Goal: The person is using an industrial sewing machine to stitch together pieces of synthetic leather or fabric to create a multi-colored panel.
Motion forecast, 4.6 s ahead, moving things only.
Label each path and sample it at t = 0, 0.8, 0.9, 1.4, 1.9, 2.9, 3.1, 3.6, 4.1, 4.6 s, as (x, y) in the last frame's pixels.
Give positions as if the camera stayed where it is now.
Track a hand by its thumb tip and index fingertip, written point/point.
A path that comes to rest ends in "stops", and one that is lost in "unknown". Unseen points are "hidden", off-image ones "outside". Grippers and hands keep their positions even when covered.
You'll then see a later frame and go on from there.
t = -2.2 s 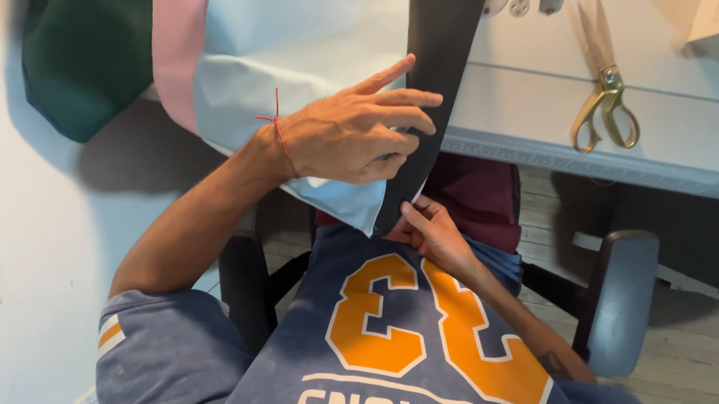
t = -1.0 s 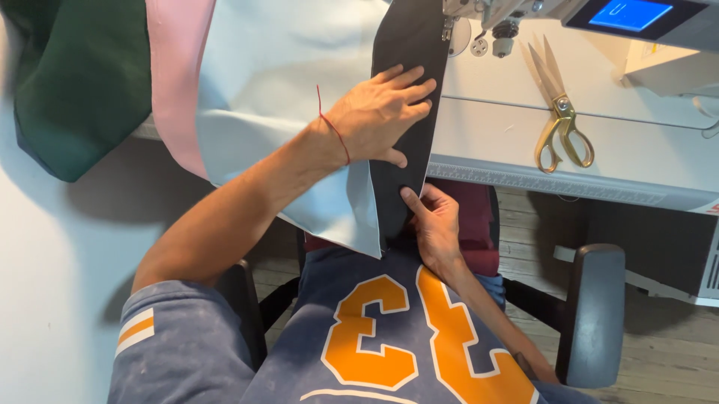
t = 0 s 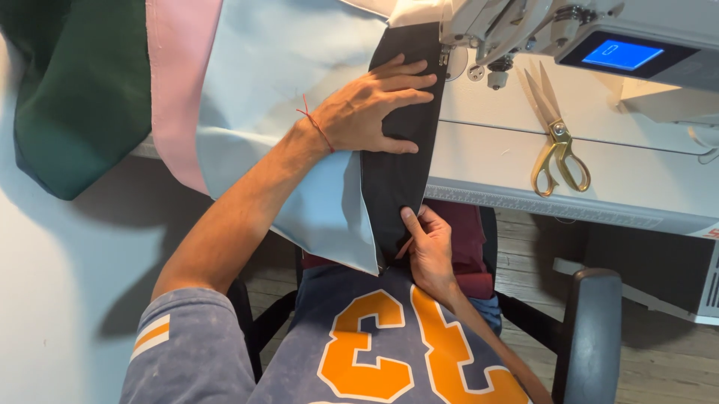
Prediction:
light blue, pink, black and white fabric panel: (290, 108) (292, 93) (293, 91) (295, 84) (297, 77) (291, 76) (292, 67) (291, 48) (295, 48) (289, 50)
left hand: (413, 151)/(429, 99) (417, 133)/(436, 77) (418, 130)/(438, 74) (420, 123)/(439, 71) (432, 106)/(433, 56) (438, 86)/(435, 24) (440, 78)/(442, 15) (445, 84)/outside (447, 94)/outside (402, 136)/(442, 26)
right hand: (407, 211)/(398, 211) (410, 208)/(401, 207) (410, 208)/(400, 208) (409, 209)/(404, 213) (405, 203)/(411, 219) (399, 218)/(398, 214) (399, 215)/(398, 213) (400, 208)/(397, 208) (403, 194)/(397, 195) (401, 197)/(394, 199)

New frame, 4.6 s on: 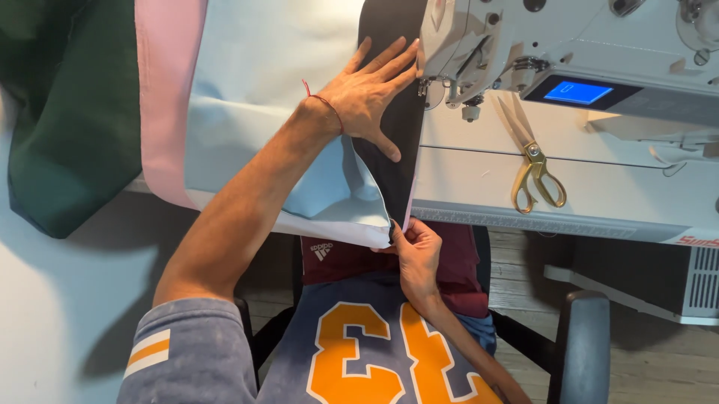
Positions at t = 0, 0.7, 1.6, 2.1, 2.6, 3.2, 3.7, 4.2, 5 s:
light blue, pink, black and white fabric panel: (279, 90) (274, 89) (273, 88) (268, 67) (264, 59) (260, 62) (288, 78) (284, 77) (277, 91)
left hand: (391, 164)/(422, 62) (390, 166)/(417, 59) (389, 160)/(416, 47) (391, 137)/(420, 20) (387, 121)/(425, 4) (401, 92)/outside (372, 179)/(380, 139) (405, 225)/(410, 184) (382, 208)/(388, 196)
right hand: (392, 223)/(385, 225) (394, 209)/(400, 167) (393, 201)/(404, 160) (394, 180)/(407, 137) (392, 171)/(406, 126) (403, 184)/(403, 129) (419, 196)/(416, 145) (409, 195)/(408, 153) (410, 226)/(415, 205)

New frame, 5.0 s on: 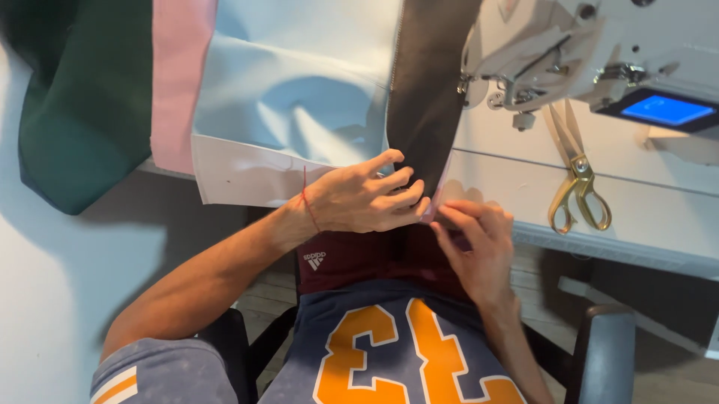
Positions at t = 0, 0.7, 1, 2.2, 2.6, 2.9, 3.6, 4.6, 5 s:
light blue, pink, black and white fabric panel: (303, 67) (308, 81) (313, 77) (317, 73) (328, 80) (321, 73) (318, 73) (317, 66) (309, 63)
left hand: (410, 207)/(417, 194) (408, 240)/(415, 229) (394, 209)/(416, 201) (420, 229)/(413, 225) (427, 251)/(429, 226) (429, 236)/(424, 226) (456, 228)/(466, 203) (433, 158)/(446, 126) (436, 155)/(427, 148)
right hand: (435, 226)/(444, 205) (426, 233)/(430, 216) (417, 241)/(420, 225) (432, 213)/(422, 210) (449, 213)/(425, 216) (444, 216)/(427, 210) (432, 222)/(419, 217) (431, 208)/(416, 225) (429, 212)/(410, 223)

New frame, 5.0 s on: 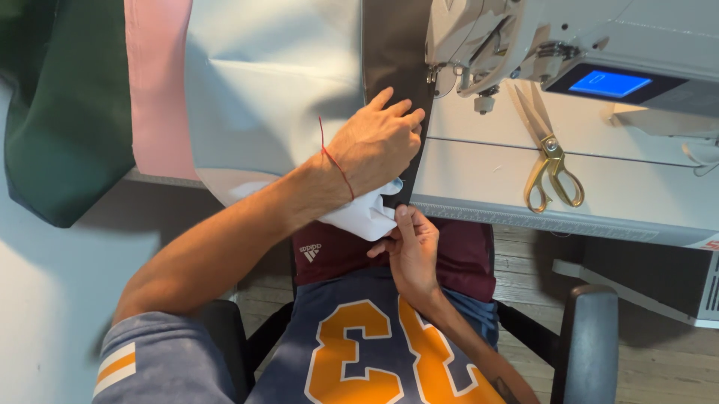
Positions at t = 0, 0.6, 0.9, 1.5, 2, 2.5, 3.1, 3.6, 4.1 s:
light blue, pink, black and white fabric panel: (279, 72) (271, 75) (268, 70) (272, 75) (273, 73) (279, 72) (276, 59) (276, 57) (280, 45)
left hand: (407, 153)/(399, 147) (401, 161)/(403, 138) (401, 161)/(393, 138) (393, 158)/(403, 144) (395, 165)/(399, 144) (406, 163)/(407, 137) (416, 140)/(417, 82) (416, 137)/(425, 74) (420, 122)/(429, 61)
right hand: (405, 209)/(388, 221) (399, 213)/(388, 223) (396, 216)/(387, 224) (398, 215)/(410, 226) (392, 219)/(409, 162) (402, 216)/(418, 161) (400, 209)/(418, 154) (401, 205)/(419, 148) (403, 192)/(423, 133)

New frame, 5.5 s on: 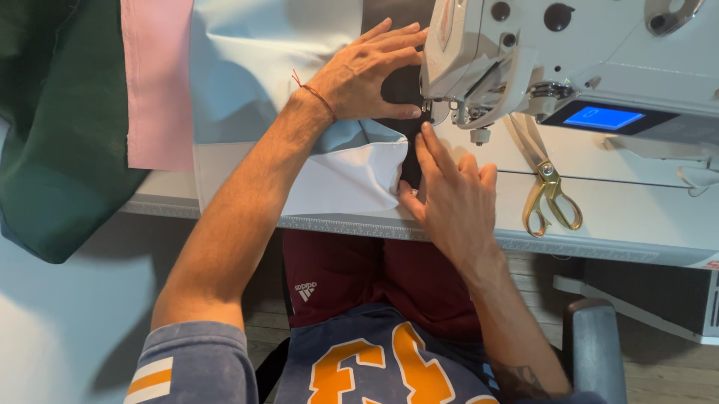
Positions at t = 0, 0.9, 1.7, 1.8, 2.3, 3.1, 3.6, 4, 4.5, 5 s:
light blue, pink, black and white fabric panel: (276, 58) (274, 53) (274, 40) (275, 43) (281, 61) (269, 71) (268, 86) (270, 83) (275, 82) (275, 75)
left hand: (416, 115)/(433, 60) (413, 98)/(424, 48) (414, 94)/(432, 34) (410, 100)/(422, 51) (392, 172)/(398, 168) (387, 189)/(385, 185) (387, 195)/(383, 188) (389, 198)/(389, 185) (393, 195)/(403, 178) (393, 195)/(405, 181)
right hand: (406, 191)/(424, 137) (406, 176)/(426, 126) (410, 182)/(427, 139) (418, 204)/(430, 166) (370, 250)/(370, 231) (310, 245)/(338, 190) (325, 247)/(347, 207) (331, 260)/(349, 216) (422, 212)/(416, 186) (421, 212)/(414, 186)

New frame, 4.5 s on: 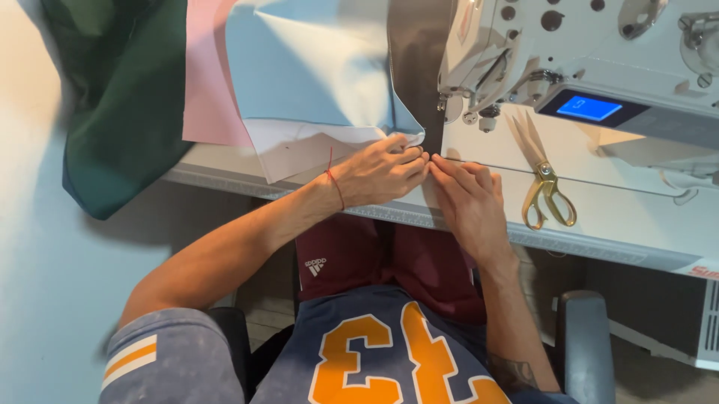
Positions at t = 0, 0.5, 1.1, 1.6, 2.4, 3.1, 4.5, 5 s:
light blue, pink, black and white fabric panel: (312, 61) (313, 53) (310, 52) (306, 61) (307, 58) (305, 53) (304, 43) (303, 39)
left hand: (409, 175)/(419, 159) (409, 174)/(422, 162) (417, 157)/(424, 112) (419, 154)/(426, 109) (423, 141)/(430, 98) (420, 133)/(430, 90) (422, 115)/(440, 68) (423, 107)/(439, 62)
right hand: (435, 193)/(431, 166) (434, 194)/(429, 167) (434, 191)/(426, 167) (433, 189)/(424, 164) (433, 180)/(426, 153) (429, 173)/(426, 144) (429, 156)/(430, 123) (428, 149)/(433, 115)

